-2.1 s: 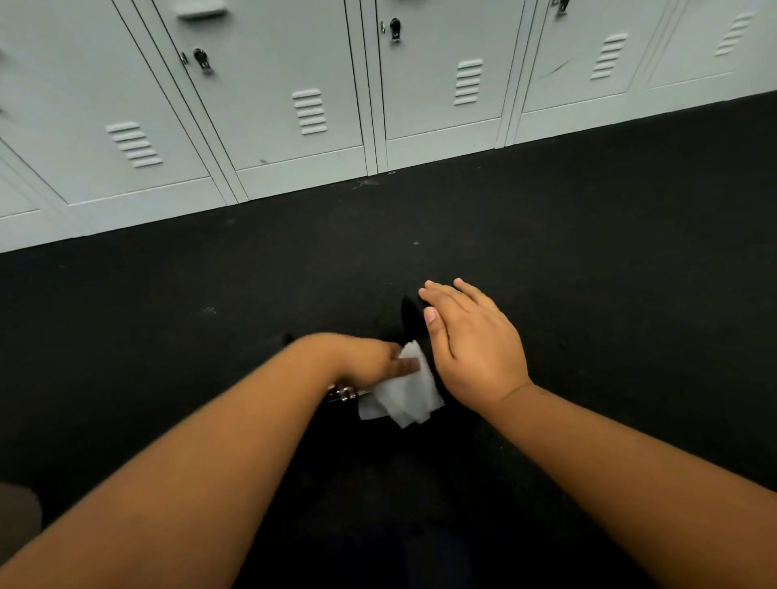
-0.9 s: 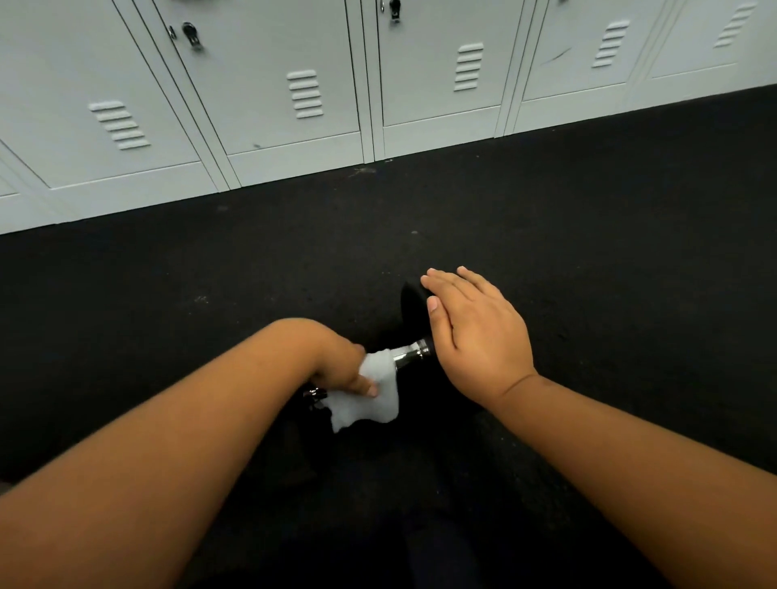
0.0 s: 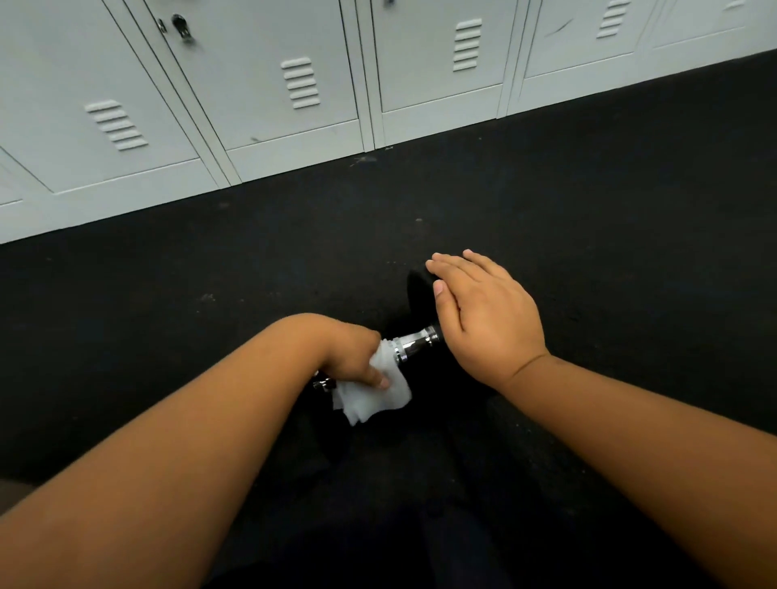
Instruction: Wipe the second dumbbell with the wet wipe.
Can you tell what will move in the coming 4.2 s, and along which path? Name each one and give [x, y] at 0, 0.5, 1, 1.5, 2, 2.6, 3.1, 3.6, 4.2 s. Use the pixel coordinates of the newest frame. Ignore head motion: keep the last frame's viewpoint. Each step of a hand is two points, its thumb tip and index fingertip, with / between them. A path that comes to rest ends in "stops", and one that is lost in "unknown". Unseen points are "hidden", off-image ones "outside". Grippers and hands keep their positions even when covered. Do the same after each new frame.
white wet wipe: [374, 389] [344, 382] [358, 396] [375, 389] [374, 384] [415, 354] [415, 343] [394, 366] [363, 369]
left hand: [392, 385]/[373, 363] [333, 408]/[327, 371] [371, 405]/[359, 380] [390, 388]/[385, 371] [395, 379]/[370, 368] [418, 334]/[414, 351] [411, 323]/[398, 313] [426, 337]/[415, 352] [397, 357]/[367, 360]

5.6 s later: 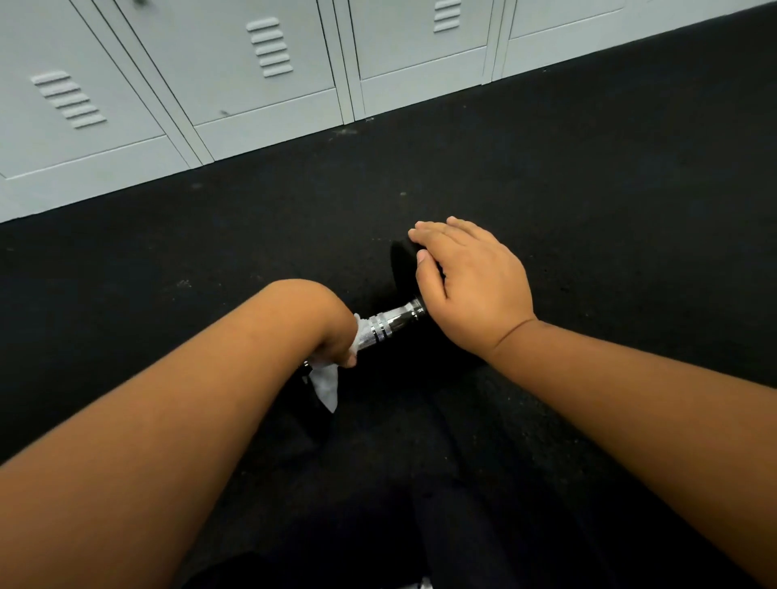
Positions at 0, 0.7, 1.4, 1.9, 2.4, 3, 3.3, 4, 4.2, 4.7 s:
white wet wipe: [330, 370] [337, 372] [350, 366] [387, 349] [365, 355] [392, 320] [397, 351] [369, 355] [384, 357] [369, 361]
left hand: [359, 357]/[342, 329] [374, 356]/[351, 338] [393, 345]/[364, 343] [422, 330]/[415, 328] [409, 349]/[386, 347] [385, 323]/[398, 306] [417, 341]/[410, 330] [404, 340]/[390, 334] [410, 333]/[401, 330] [397, 339]/[387, 328]

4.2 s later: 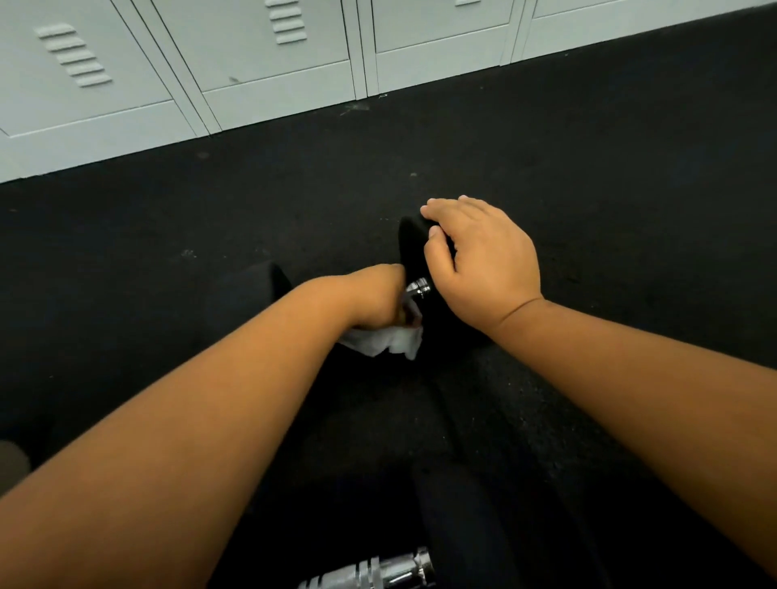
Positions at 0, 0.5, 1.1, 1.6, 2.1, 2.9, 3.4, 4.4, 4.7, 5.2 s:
white wet wipe: [388, 336] [373, 339] [380, 327] [416, 284] [411, 280] [392, 317] [401, 307] [348, 313] [336, 318] [343, 326]
left hand: [415, 314]/[406, 310] [402, 320]/[392, 308] [419, 289]/[392, 312] [410, 285]/[398, 289] [406, 291]/[409, 287] [422, 300]/[419, 300] [418, 306]/[406, 310] [362, 346]/[335, 319] [330, 340]/[329, 321] [377, 341]/[369, 316]

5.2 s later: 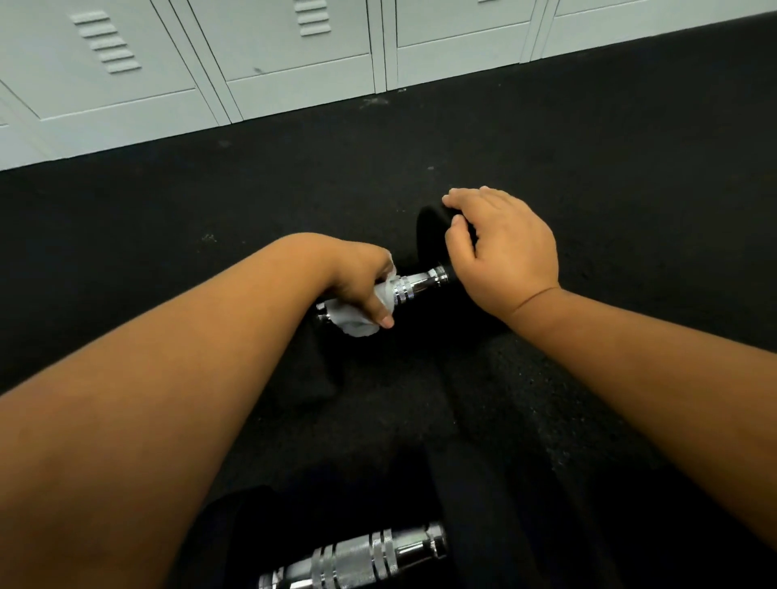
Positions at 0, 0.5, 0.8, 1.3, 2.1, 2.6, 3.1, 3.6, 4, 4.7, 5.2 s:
white wet wipe: [361, 310] [362, 309] [397, 311] [421, 296] [426, 283] [406, 286] [408, 279] [432, 271] [429, 270] [428, 327] [431, 329]
large black dumbbell with chrome handle: [382, 294] [382, 294] [382, 294] [382, 294] [382, 294] [382, 294] [382, 294] [382, 294] [382, 294] [391, 322] [400, 336]
left hand: [394, 325]/[386, 301] [389, 327]/[380, 305] [433, 310]/[431, 284] [408, 236]/[408, 263] [412, 289]/[400, 279] [386, 275]/[375, 300] [385, 272]/[376, 294] [411, 269]/[407, 289] [406, 266]/[399, 285] [424, 322]/[411, 314] [420, 315]/[404, 315]
right hand: [459, 217]/[447, 199] [459, 216]/[448, 198] [457, 214]/[446, 197] [458, 215]/[448, 199] [458, 216]/[446, 197] [461, 216]/[448, 199] [461, 218]/[448, 199] [461, 216]/[446, 197] [461, 217]/[446, 198] [496, 285]/[483, 251] [457, 233]/[448, 245]

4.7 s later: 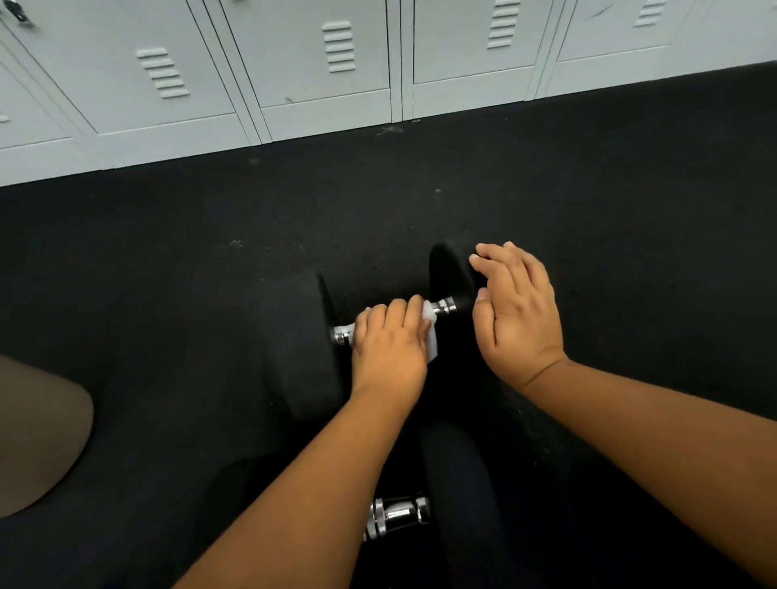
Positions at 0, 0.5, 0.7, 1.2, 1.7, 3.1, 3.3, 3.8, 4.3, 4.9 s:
white wet wipe: [426, 328] [428, 329] [431, 357] [458, 338] [454, 331] [475, 344] [684, 392] outside outside outside
large black dumbbell with chrome handle: [393, 319] [399, 329] [400, 342] [419, 330] stops
left hand: [422, 322]/[412, 316] [419, 315]/[405, 316] [428, 339]/[420, 326] [443, 330]/[433, 340] [434, 337]/[425, 333] [460, 327]/[468, 342] [682, 384]/[676, 334] outside outside outside
right hand: [483, 289]/[475, 261] [452, 244]/[446, 255] [469, 270]/[456, 254] [478, 277]/[463, 255] [480, 288]/[467, 261] [528, 281]/[507, 291] [675, 318]/[604, 391] outside outside outside

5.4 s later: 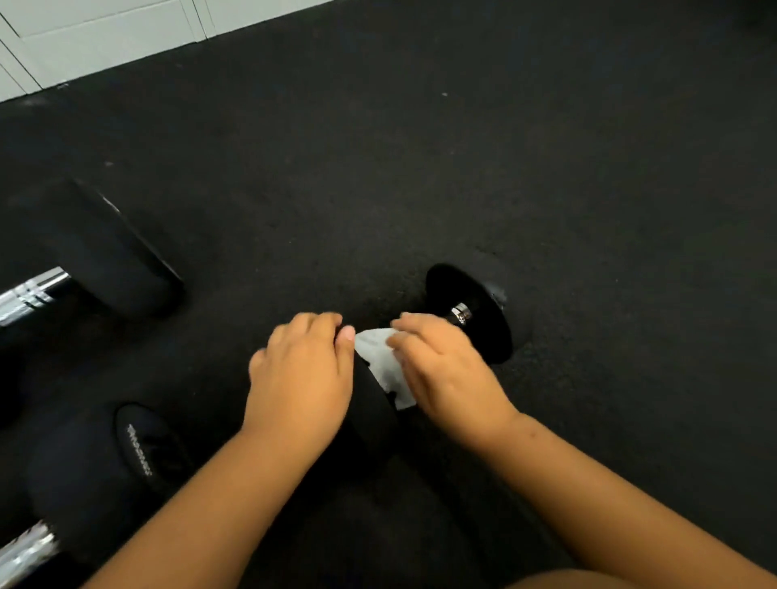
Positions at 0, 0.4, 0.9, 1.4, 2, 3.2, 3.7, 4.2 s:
white wet wipe: [386, 362] [390, 369] [376, 362] [395, 380] hidden [426, 334] [417, 325] [421, 322]
left hand: [347, 324]/[339, 309] [341, 341]/[338, 317] [330, 327]/[330, 309] [334, 332]/[334, 313] [334, 329]/[334, 312] [327, 324]/[331, 311] [333, 331]/[333, 312] [333, 330]/[332, 310]
right hand: [402, 356]/[394, 341] [382, 340]/[375, 325] [370, 353]/[382, 356] [382, 338]/[380, 330] [367, 344]/[386, 354] [470, 354]/[442, 328] [404, 299]/[396, 317] [427, 300]/[405, 317]

